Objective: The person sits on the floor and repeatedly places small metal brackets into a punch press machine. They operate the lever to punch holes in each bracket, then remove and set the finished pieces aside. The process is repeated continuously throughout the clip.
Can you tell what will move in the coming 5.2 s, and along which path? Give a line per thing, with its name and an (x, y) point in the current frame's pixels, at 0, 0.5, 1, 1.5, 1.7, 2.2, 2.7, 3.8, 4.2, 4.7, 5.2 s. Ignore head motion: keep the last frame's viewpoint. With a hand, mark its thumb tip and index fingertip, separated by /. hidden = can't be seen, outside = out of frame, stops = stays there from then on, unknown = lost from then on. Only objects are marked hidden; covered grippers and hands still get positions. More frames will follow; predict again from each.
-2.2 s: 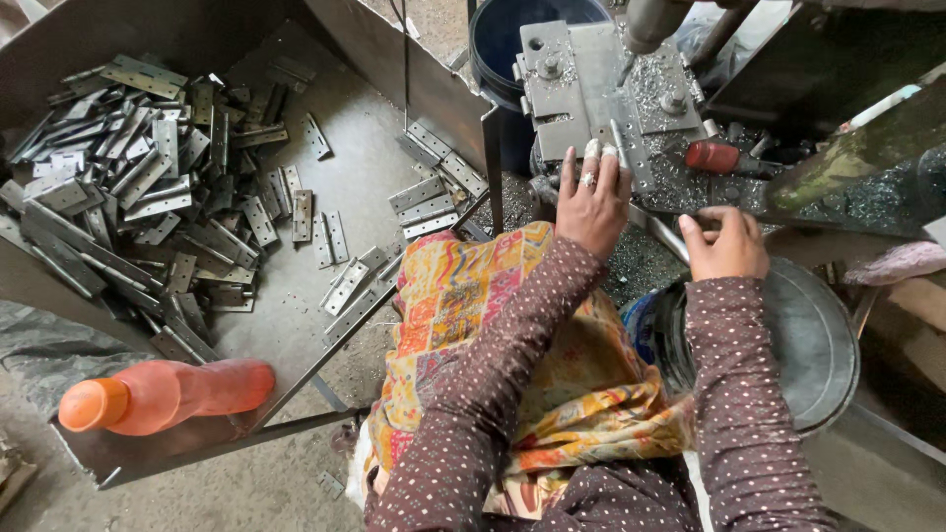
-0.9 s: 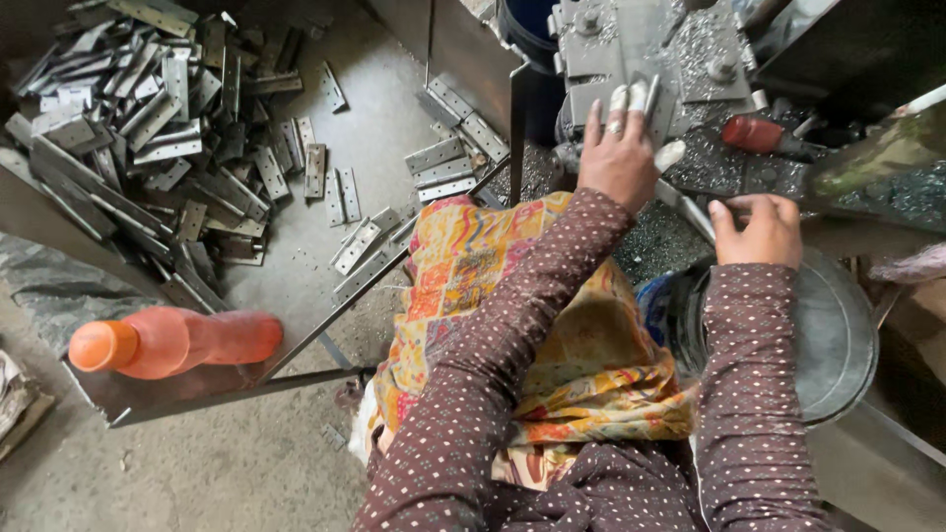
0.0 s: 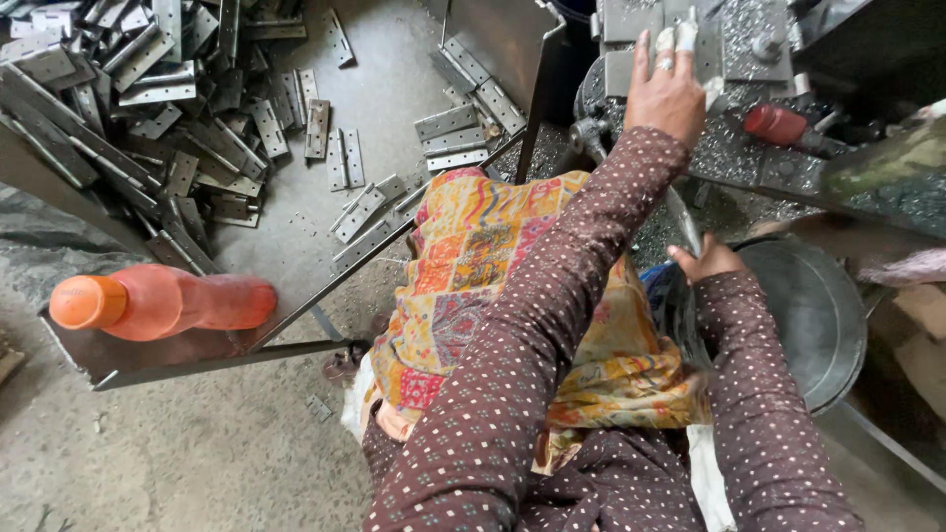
metal machine lever: (681, 216) (689, 207) (690, 217) (687, 217) (690, 214) (687, 209) (687, 179) (698, 182) (706, 198) (713, 200) (714, 199)
grey steel hinge: (689, 40) outside (691, 9) outside outside outside stops
grey steel hinge: (356, 213) (356, 213) (356, 213) (356, 213) (356, 213) (356, 213) (347, 205) (466, 108) (666, 58) (699, 77) (705, 56)
left hand: (695, 88)/(680, 77) (690, 76)/(679, 85) (675, 67)/(671, 82) (696, 72)/(676, 92) (694, 78)/(683, 92) (698, 64)/(680, 82) (345, 212)/(341, 189) (456, 130)/(445, 102) (674, 94)/(667, 39) (707, 110)/(695, 91) (700, 92)/(694, 71)
right hand: (675, 249)/(703, 251) (677, 244)/(707, 248) (685, 242)/(717, 252) (683, 243)/(712, 246) (682, 245)/(711, 246) (682, 245)/(713, 244) (699, 227)/(741, 233) (703, 226)/(738, 226) (704, 235)/(737, 237) stops

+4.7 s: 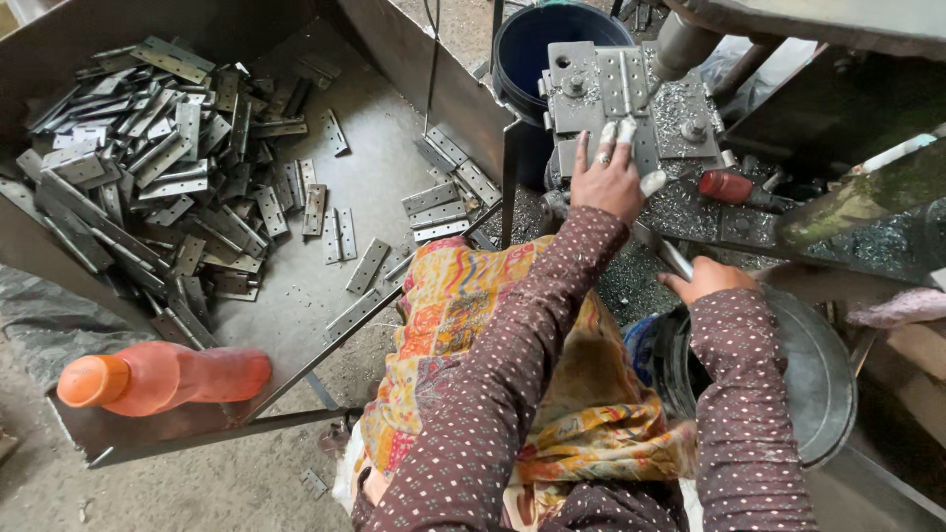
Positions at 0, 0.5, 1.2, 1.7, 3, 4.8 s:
metal machine lever: (662, 250) (664, 250) (655, 255) (643, 262) (662, 246) (640, 265)
grey steel hinge: (628, 149) (632, 132) (628, 126) (614, 102) hidden hidden
left hand: (638, 176)/(627, 160) (631, 161)/(624, 145) (628, 147)/(617, 135) (618, 141)/(612, 146) (621, 125)/(618, 126) (616, 136)/(612, 139)
right hand: (661, 280)/(695, 281) (665, 283)/(693, 282) (658, 288)/(687, 289) (640, 294)/(668, 295) (661, 280)/(694, 281) (634, 294)/(661, 299)

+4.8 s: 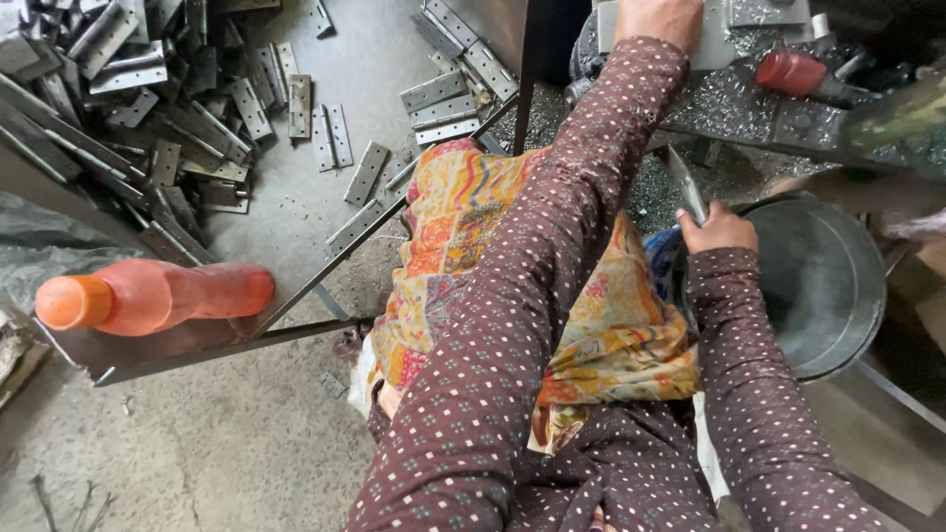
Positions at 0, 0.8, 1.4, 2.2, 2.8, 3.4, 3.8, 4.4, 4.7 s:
metal machine lever: (686, 183) (708, 169) (718, 162) (718, 162) (711, 152) (707, 159) (686, 187) (686, 185) (695, 170)
grey steel hinge: hidden outside (758, 20) (686, 24) (704, 8) outside outside outside outside
left hand: (683, 12)/(675, 17) (685, 1)/(676, 6) (748, 40)/(746, 30) (697, 70)/(691, 35) (709, 42)/(689, 42) (704, 38)/(682, 33) (699, 37)/(678, 51) (701, 9)/(683, 6) (694, 17)/(677, 33)
right hand: (674, 217)/(703, 223) (706, 199)/(735, 201) (747, 175)/(764, 178) (745, 174)/(761, 177) (729, 170)/(750, 177) (717, 175)/(746, 185) (682, 209)/(707, 219) (682, 210)/(716, 209) (690, 206)/(722, 210)

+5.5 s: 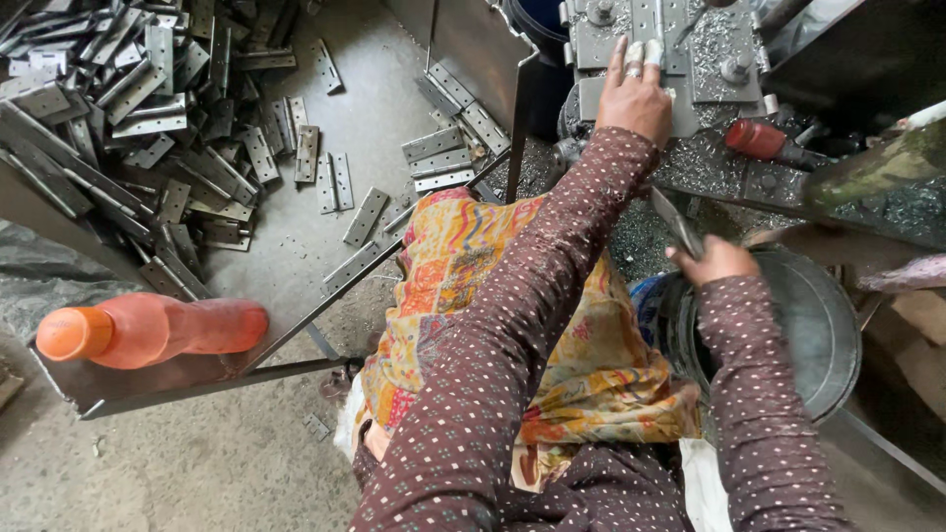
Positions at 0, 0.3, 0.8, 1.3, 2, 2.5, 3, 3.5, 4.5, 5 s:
metal machine lever: (676, 222) (668, 231) (666, 231) (660, 209) (669, 201) (677, 216) (680, 205) (688, 201) (678, 205) (664, 224)
grey steel hinge: (659, 35) (660, 30) (657, 19) (650, 9) (650, 9) (650, 9) hidden hidden hidden hidden
rust-tinted steel hinge: (365, 217) (365, 217) (365, 217) (353, 221) (355, 200) (555, 99) (662, 94) (663, 87) (665, 74) (664, 57)
left hand: (657, 92)/(644, 96) (656, 92)/(644, 97) (654, 116)/(645, 114) (356, 223)/(351, 210) (348, 223)/(334, 202) (535, 118)/(514, 86) (654, 123)/(649, 86) (667, 107)/(659, 105) (661, 102)/(648, 88) (658, 98)/(648, 91)
right hand: (669, 255)/(700, 260) (664, 260)/(691, 262) (652, 264)/(683, 263) (671, 250)/(707, 248) (681, 245)/(714, 243) (677, 252)/(712, 253) (677, 242)/(715, 237) (681, 234)/(725, 232) (681, 243)/(716, 238) (658, 249)/(685, 253)

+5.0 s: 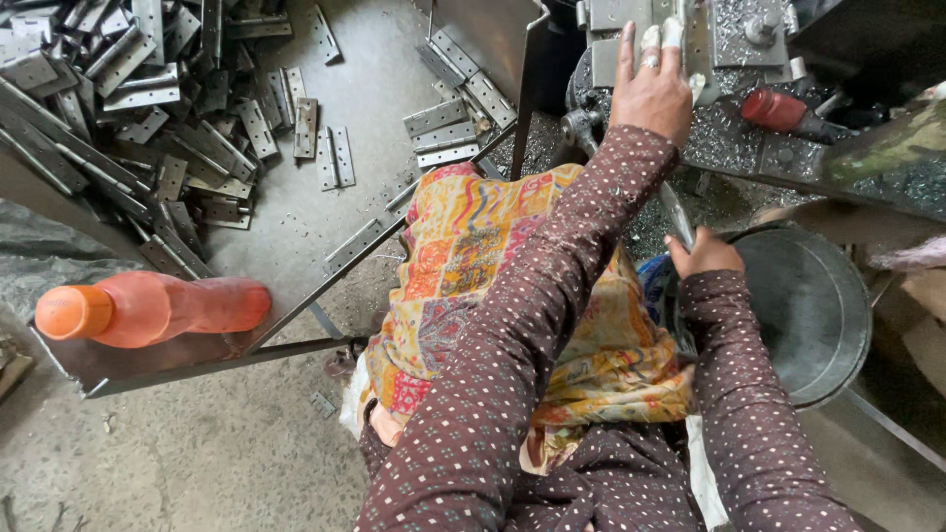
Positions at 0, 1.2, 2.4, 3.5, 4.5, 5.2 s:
metal machine lever: (674, 211) (676, 206) (675, 218) (711, 198) (687, 211) (697, 197)
rust-tinted steel hinge: (684, 33) (689, 22) outside (646, 46) (691, 50) outside
left hand: (676, 79)/(666, 70) (679, 78)/(668, 76) (667, 51)/(658, 56) (645, 83)/(639, 48) (687, 95)/(677, 78) (682, 53)/(671, 57)
right hand: (667, 237)/(694, 241) (665, 238)/(694, 241) (664, 246)/(692, 250) (735, 208)/(752, 211) (683, 244)/(711, 245) (692, 232)/(724, 238)

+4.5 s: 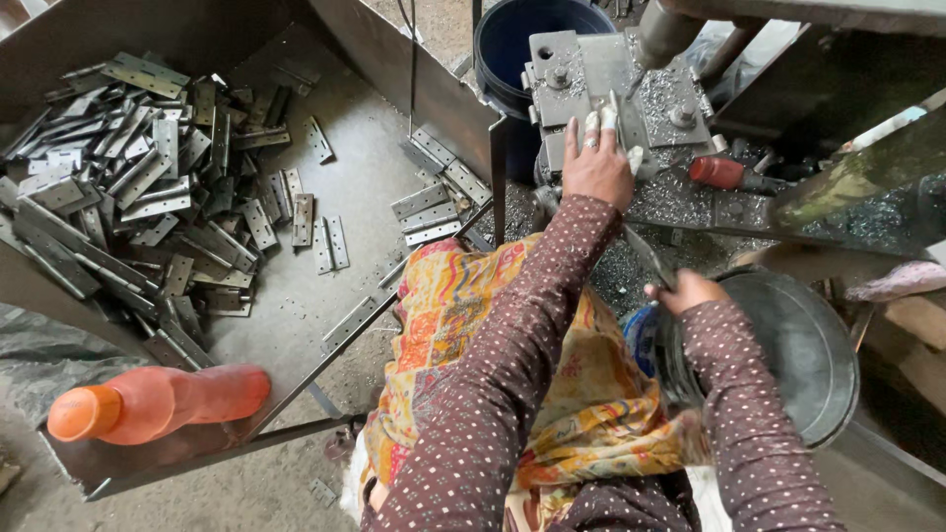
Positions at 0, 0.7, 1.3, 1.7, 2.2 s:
metal machine lever: (647, 256) (653, 242) (649, 252) (643, 257) (653, 232)
rust-tinted steel hinge: (616, 124) (606, 84) (611, 62) hidden hidden
left hand: (619, 160)/(610, 147) (611, 126)/(603, 130) (616, 118)/(607, 124) (603, 239)/(605, 214) (525, 246)/(511, 223)
right hand: (649, 286)/(675, 284) (654, 274)/(685, 276) (651, 279)/(678, 282) (639, 285)/(667, 284) (675, 309)/(709, 274)

